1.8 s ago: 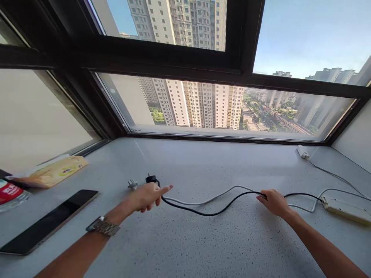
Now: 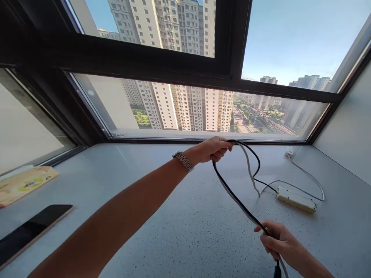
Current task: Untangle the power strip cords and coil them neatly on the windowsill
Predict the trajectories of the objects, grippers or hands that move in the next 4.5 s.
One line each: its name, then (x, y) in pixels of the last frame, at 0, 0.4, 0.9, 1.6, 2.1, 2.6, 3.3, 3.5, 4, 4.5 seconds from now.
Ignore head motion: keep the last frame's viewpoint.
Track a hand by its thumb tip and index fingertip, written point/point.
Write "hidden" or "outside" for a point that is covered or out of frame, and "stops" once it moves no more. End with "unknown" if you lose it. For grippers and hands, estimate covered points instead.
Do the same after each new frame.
large white power strip with black cord: (296, 200) (291, 203) (297, 206) (297, 211) (292, 216) (287, 215) (275, 224) (269, 222) (262, 225) (263, 224)
small white power strip with white cord: (289, 154) (288, 156) (288, 155) (287, 154) (289, 153) (288, 154) (289, 157) (291, 160) (256, 184) (259, 180)
left hand: (236, 144)/(227, 149) (254, 183)/(230, 185) (269, 201)/(243, 199) (231, 171)/(226, 185) (240, 187)/(240, 179) (231, 185)/(233, 187) (187, 171)/(183, 168) (198, 177)/(192, 177) (221, 177)/(218, 181) (230, 189)/(227, 178)
right hand: (260, 232)/(255, 234) (286, 168)/(286, 165) (253, 185)/(243, 191) (269, 181)/(261, 191) (267, 181)/(260, 185) (238, 206)/(235, 198) (293, 214)/(293, 218) (276, 202)/(280, 212) (260, 213)/(256, 225) (279, 222)/(277, 213)

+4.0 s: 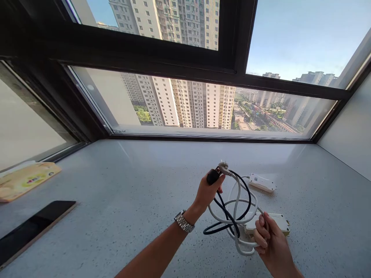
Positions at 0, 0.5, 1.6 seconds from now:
large white power strip with black cord: (268, 225) (267, 222) (232, 185)
small white power strip with white cord: (261, 183) (263, 178) (247, 172)
left hand: (225, 175)/(222, 178) (234, 187)/(230, 176) (235, 196)/(243, 186)
right hand: (266, 212)/(261, 224) (283, 221)/(281, 211) (274, 193)/(265, 193)

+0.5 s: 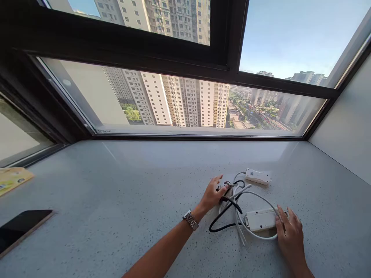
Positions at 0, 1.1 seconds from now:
large white power strip with black cord: (262, 220) (227, 185)
small white power strip with white cord: (257, 177) (242, 171)
left hand: (229, 186)/(225, 175) (230, 195)/(239, 185)
right hand: (277, 218)/(275, 208) (268, 191)/(260, 191)

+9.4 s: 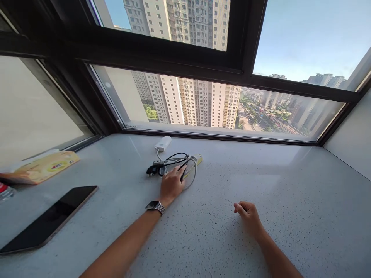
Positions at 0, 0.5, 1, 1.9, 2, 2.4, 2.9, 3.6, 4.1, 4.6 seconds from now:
large white power strip with black cord: (185, 168) (231, 198) (247, 224) stops
small white power strip with white cord: (163, 144) (197, 154) (224, 165) stops
left hand: (182, 177)/(186, 166) (221, 214)/(232, 201) (218, 210)/(220, 206) (210, 204)/(206, 212) (210, 205)/(206, 214) (203, 207)/(198, 216) (205, 209)/(201, 220) (209, 217)/(205, 231) (212, 199)/(207, 211) (212, 194)/(207, 201)
right hand: (235, 203)/(236, 216) (262, 190)/(259, 201) (269, 186)/(267, 197) (273, 192)/(269, 203) (273, 191)/(269, 202) (273, 192)/(268, 203) (273, 193)/(268, 205) (272, 196)/(268, 209) (272, 196)/(268, 209) (259, 180)/(259, 190)

